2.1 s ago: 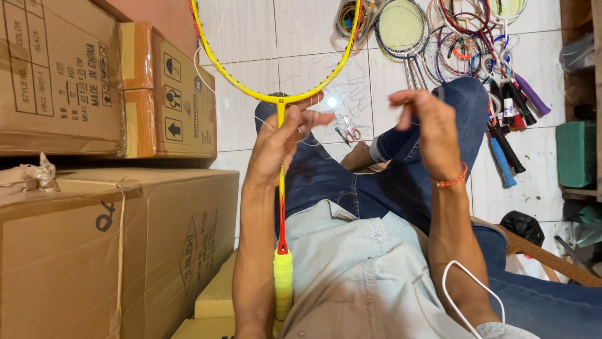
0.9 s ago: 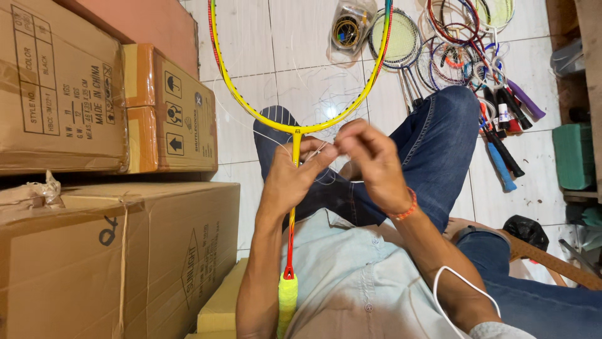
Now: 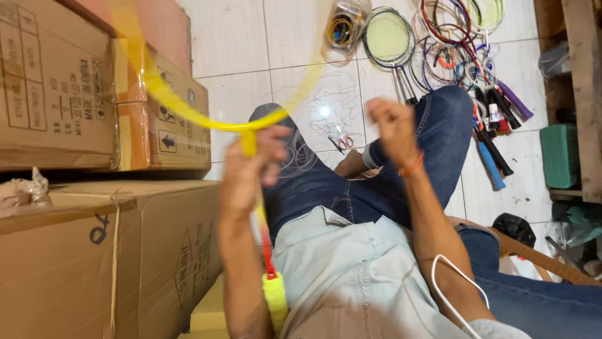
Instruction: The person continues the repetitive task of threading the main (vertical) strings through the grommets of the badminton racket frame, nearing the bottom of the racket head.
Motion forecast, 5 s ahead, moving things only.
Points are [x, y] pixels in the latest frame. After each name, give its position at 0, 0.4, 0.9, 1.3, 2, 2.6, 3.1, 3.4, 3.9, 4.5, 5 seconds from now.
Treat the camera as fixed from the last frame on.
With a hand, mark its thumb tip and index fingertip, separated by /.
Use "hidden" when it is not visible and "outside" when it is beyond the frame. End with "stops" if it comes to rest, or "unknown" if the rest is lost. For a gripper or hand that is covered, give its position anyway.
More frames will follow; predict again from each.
yellow, red and teal badminton racket: [247, 130] [282, 128] [291, 129] [308, 137] [248, 139] [205, 140] [220, 139] [211, 141] [199, 142] [209, 139] [258, 134]
white racket string: [296, 153] [312, 153] [320, 166] [335, 163] [293, 158] [277, 138] [285, 164] [282, 159] [276, 155] [280, 162] [306, 167]
left hand: [272, 135]/[284, 129] [301, 130]/[321, 136] [310, 132]/[328, 140] [316, 141]/[333, 149] [262, 141]/[279, 145] [219, 139]/[241, 146] [236, 140]/[255, 149] [228, 142]/[255, 149] [213, 140]/[241, 149] [223, 138]/[245, 144] [276, 133]/[295, 141]
right hand: [371, 103]/[369, 123] [334, 117]/[336, 138] [362, 120]/[362, 135] [354, 127]/[354, 148] [396, 98]/[400, 116] [406, 105]/[406, 108] [376, 107]/[378, 101] [377, 108]/[383, 119] [386, 100]/[387, 116] [379, 107]/[382, 116] [312, 138]/[309, 136]

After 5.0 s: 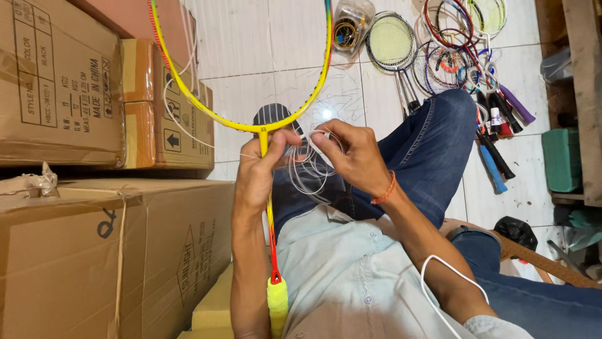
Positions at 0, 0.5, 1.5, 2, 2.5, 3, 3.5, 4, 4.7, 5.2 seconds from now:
yellow, red and teal badminton racket: [262, 131] [227, 132] [232, 131] [206, 138] [245, 131] [248, 128] [221, 134] [249, 131] [228, 131] [269, 128]
white racket string: [309, 165] [281, 145] [281, 115] [281, 132] [299, 133] [292, 136] [282, 140] [300, 162] [289, 147] [315, 156]
left hand: [280, 130]/[298, 139] [243, 132]/[263, 128] [259, 122]/[258, 122] [238, 126]/[240, 125] [277, 124]/[280, 126] [281, 120]/[285, 125] [253, 121]/[265, 113] [286, 127]/[291, 124] [261, 128]/[262, 125] [305, 126]/[303, 123]
right hand: [314, 137]/[312, 134] [374, 116]/[372, 115] [414, 91]/[407, 92] [371, 105]/[376, 97] [385, 100]/[381, 120] [382, 104]/[377, 92] [418, 90]/[404, 93] [363, 136]/[362, 118] [393, 107]/[398, 96] [318, 145]/[312, 150]

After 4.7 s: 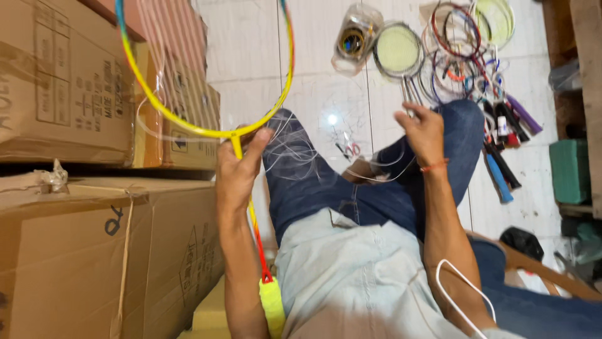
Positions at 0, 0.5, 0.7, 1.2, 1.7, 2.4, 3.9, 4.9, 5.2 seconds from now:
yellow, red and teal badminton racket: [234, 136] [275, 133] [220, 137] [271, 133] [253, 133] [278, 134] [313, 128] [289, 123] [291, 124]
white racket string: [293, 153] [319, 162] [288, 150] [313, 162] [302, 156] [315, 159] [335, 159] [312, 167] [322, 136]
left hand: [267, 134]/[267, 131] [310, 133]/[308, 129] [249, 132]/[249, 134] [306, 132]/[305, 136] [284, 131]/[290, 135] [303, 123]/[311, 159] [343, 135]/[336, 141] [301, 123]/[299, 146] [314, 120]/[316, 136]
right hand: [397, 114]/[402, 104] [322, 151]/[316, 155] [469, 96]/[454, 96] [336, 154]/[329, 144] [358, 123]/[351, 134] [331, 146]/[326, 131] [336, 161]/[352, 175] [327, 175]/[330, 180] [349, 125]/[339, 112]

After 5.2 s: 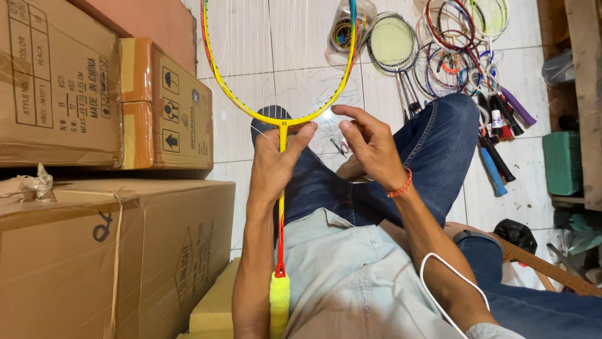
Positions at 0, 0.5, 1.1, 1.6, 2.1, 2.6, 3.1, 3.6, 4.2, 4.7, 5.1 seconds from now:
yellow, red and teal badminton racket: [283, 124] [262, 123] [280, 127] [261, 126] [227, 131] [277, 126] [174, 144] [204, 136] [266, 129] [267, 130] [240, 131]
white racket string: [315, 137] [295, 141] [315, 147] [299, 152] [286, 134] [298, 142] [271, 143] [273, 138] [301, 155] [316, 179] [286, 140]
left hand: [307, 120]/[309, 136] [283, 122]/[295, 127] [311, 128]/[316, 132] [280, 119]/[296, 144] [239, 127]/[259, 114] [291, 122]/[316, 129] [189, 142]/[213, 140] [223, 132]/[238, 120] [285, 131]/[301, 122] [288, 122]/[297, 154] [261, 126]/[277, 125]
right hand: [343, 123]/[333, 110] [394, 106]/[382, 112] [322, 164]/[316, 140] [392, 121]/[382, 129] [491, 101]/[492, 109] [354, 135]/[351, 103] [408, 116]/[406, 115] [419, 103]/[415, 102] [361, 115]/[344, 101] [365, 116]/[361, 118] [451, 97]/[449, 100]

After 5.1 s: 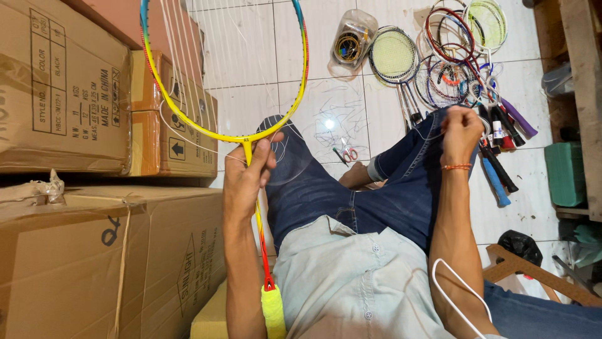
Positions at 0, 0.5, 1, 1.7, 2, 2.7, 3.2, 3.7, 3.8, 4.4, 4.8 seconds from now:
yellow, red and teal badminton racket: [246, 141] [297, 142] [240, 143] [262, 140] [293, 144] [256, 142] [274, 140] [293, 141] [294, 141] [222, 147] [303, 145]
white racket string: [290, 151] [332, 140] [288, 137] [296, 145] [316, 160] [301, 158] [295, 143] [319, 159] [321, 162] [283, 153] [326, 163]
left hand: [266, 137]/[281, 136] [316, 144]/[330, 153] [260, 141]/[273, 140] [287, 149]/[295, 140] [317, 172]/[317, 151] [271, 149]/[279, 147] [289, 144]/[300, 147] [306, 145]/[315, 161] [307, 145]/[315, 161] [243, 144]/[256, 146] [329, 165]/[332, 166]
right hand: [451, 110]/[448, 112] [340, 141]/[337, 139] [477, 105]/[467, 103] [402, 114]/[404, 100] [320, 159]/[310, 153] [403, 128]/[397, 133] [372, 126]/[359, 107] [314, 148]/[314, 150] [318, 146]/[315, 154] [416, 130]/[414, 134] [330, 142]/[320, 149]

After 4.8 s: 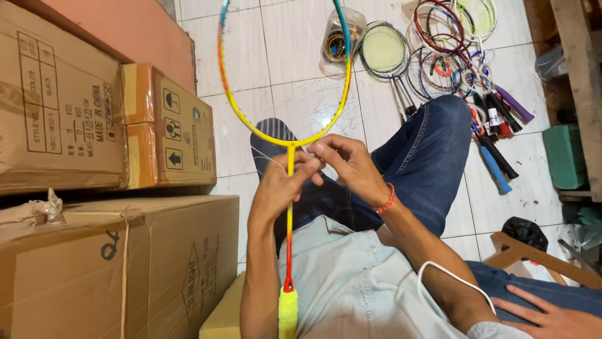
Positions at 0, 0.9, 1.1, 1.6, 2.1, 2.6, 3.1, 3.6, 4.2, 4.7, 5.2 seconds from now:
yellow, red and teal badminton racket: [292, 145] [267, 142] [247, 146] [288, 147] [261, 152] [249, 149] [221, 149] [288, 147] [253, 151] [248, 147] [255, 146]
white racket string: [315, 162] [304, 178] [300, 169] [312, 159] [298, 163] [287, 187] [278, 153] [307, 165] [291, 161] [306, 166] [295, 158]
left hand: [319, 163]/[322, 164] [291, 151]/[304, 148] [270, 154]/[283, 151] [314, 166]/[322, 165] [282, 167]/[281, 165] [257, 151]/[240, 150] [236, 147]/[253, 146] [309, 173]/[314, 177] [267, 162]/[273, 160] [276, 163]/[288, 157] [268, 146]/[283, 163]
right hand: [318, 141]/[308, 148] [317, 185]/[319, 192] [335, 173]/[333, 174] [316, 149]/[298, 148] [415, 117]/[399, 120] [326, 186]/[317, 190] [364, 162]/[363, 161] [329, 142]/[315, 148] [397, 126]/[386, 119] [322, 184]/[317, 185] [332, 158]/[312, 149]

